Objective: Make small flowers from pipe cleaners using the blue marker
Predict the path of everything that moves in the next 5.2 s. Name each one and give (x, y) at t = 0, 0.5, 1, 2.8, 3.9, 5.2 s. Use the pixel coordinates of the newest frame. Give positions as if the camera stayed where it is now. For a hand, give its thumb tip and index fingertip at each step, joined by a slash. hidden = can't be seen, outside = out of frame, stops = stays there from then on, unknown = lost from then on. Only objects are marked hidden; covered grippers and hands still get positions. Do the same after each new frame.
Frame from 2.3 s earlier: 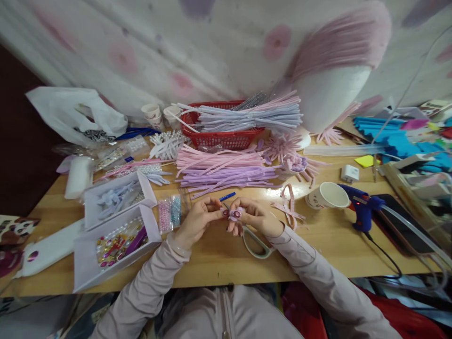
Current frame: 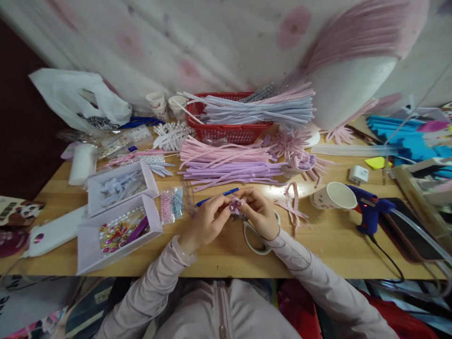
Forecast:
small purple pipe cleaner flower: (235, 206) (236, 202) (238, 211) (235, 218) (238, 207) (245, 204)
left hand: (232, 207)/(236, 211) (236, 207)/(237, 211) (239, 210)/(237, 216) (258, 223)/(271, 226) (243, 214)/(245, 209) (241, 207)/(246, 213)

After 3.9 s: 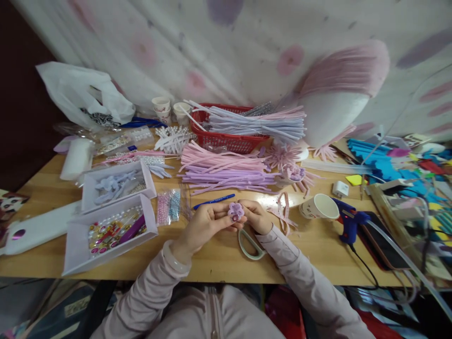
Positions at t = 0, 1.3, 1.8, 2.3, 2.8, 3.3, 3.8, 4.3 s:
small purple pipe cleaner flower: (236, 211) (242, 208) (239, 208) (235, 207) (233, 206) (232, 205) (231, 205) (227, 207)
left hand: (242, 216)/(243, 213) (239, 211)/(242, 217) (233, 208)/(236, 214) (231, 203)/(229, 214) (228, 210)/(234, 201) (227, 208)/(232, 208) (227, 208)/(229, 209) (230, 211)/(231, 207)
right hand: (240, 207)/(242, 218) (244, 208)/(244, 219) (242, 209)/(241, 219) (236, 210)/(238, 219) (239, 204)/(242, 219) (248, 196)/(243, 212) (247, 196)/(243, 213) (237, 209)/(228, 206)

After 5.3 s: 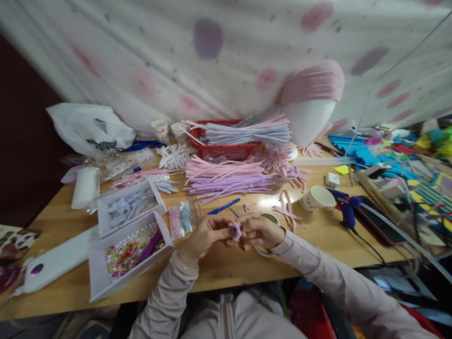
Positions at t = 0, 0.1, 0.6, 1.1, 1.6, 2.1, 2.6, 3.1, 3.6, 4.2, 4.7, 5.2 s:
small purple pipe cleaner flower: (235, 231) (234, 235) (223, 218) (224, 218) (237, 225) (233, 222) (233, 217) (245, 222) (243, 224) (240, 227) (240, 218) (238, 216)
white-handled scissors: (262, 243) (262, 243) (254, 228) (266, 227) (253, 241) (256, 238) (251, 223) (257, 213) stops
left hand: (237, 231)/(237, 230) (237, 233)/(234, 230) (216, 222)/(219, 224) (216, 228)/(225, 224) (234, 232)/(237, 233) (233, 229)/(236, 230) (227, 223)/(233, 221) (236, 225)/(242, 225) (238, 226)/(235, 219) (235, 228)/(234, 224) (240, 217)/(237, 214) (238, 214)/(238, 216)
right hand: (239, 231)/(241, 236) (239, 232)/(243, 240) (268, 236)/(258, 225) (273, 241)/(272, 230) (247, 266)/(256, 237) (250, 241)/(262, 236) (257, 230)/(257, 229) (253, 224)/(246, 222) (253, 226)/(245, 223) (249, 227)/(243, 228) (244, 220)/(242, 223) (243, 218)/(242, 227)

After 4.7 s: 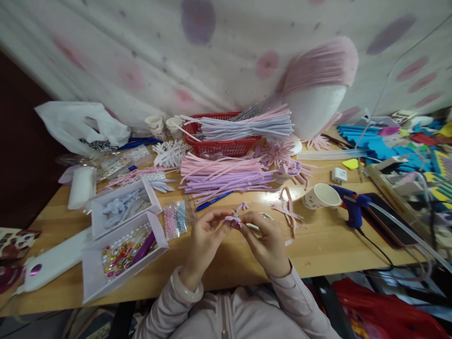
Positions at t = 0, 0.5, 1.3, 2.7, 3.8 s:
small purple pipe cleaner flower: (234, 221) (233, 218) (233, 220) (305, 156) hidden
left hand: (233, 221)/(230, 217) (232, 217)/(232, 218) (229, 215)/(233, 230) (237, 220)/(235, 234) (230, 215)/(234, 215)
right hand: (238, 224)/(236, 227) (237, 222)/(236, 230) (237, 215)/(238, 231) (306, 159)/(303, 162) unknown

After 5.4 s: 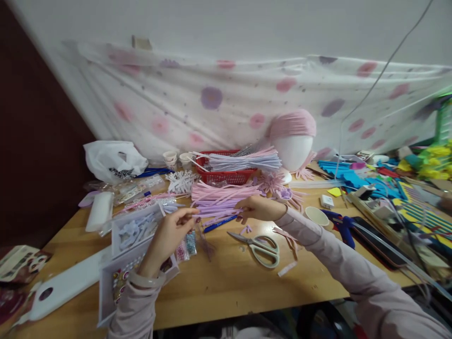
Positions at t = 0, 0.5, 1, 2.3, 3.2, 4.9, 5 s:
long purple pipe cleaner: (218, 215) (221, 210) (215, 203) (200, 201) (212, 202) (216, 238) (233, 231)
left hand: (195, 218)/(199, 213) (214, 204)/(215, 206) (196, 191)/(195, 198) (161, 193)/(156, 202) (187, 200)/(184, 208) (200, 228)/(199, 240) (178, 223)/(178, 233)
right hand: (238, 216)/(237, 220) (219, 211)/(216, 217) (224, 209)/(228, 217) (261, 205)/(255, 207) (380, 225)/(364, 204) (224, 237)/(228, 246) (248, 233)/(252, 244)

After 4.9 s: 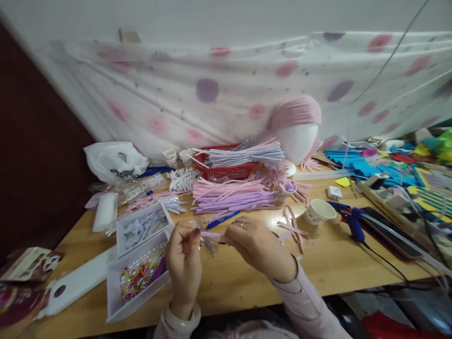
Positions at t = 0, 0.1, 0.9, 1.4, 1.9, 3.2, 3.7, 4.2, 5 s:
long purple pipe cleaner: (216, 235) (233, 228) (245, 221) (246, 237) (264, 242) (184, 227) (178, 242) (213, 230) (288, 222)
left hand: (199, 227)/(198, 238) (177, 223)/(177, 232) (173, 225)/(172, 237) (208, 219)/(216, 228) (241, 241)/(238, 220) (193, 220)/(197, 233) (184, 236)/(185, 250) (220, 224)/(222, 238) (213, 229)/(214, 227)
right hand: (224, 234)/(229, 243) (249, 229)/(254, 240) unknown

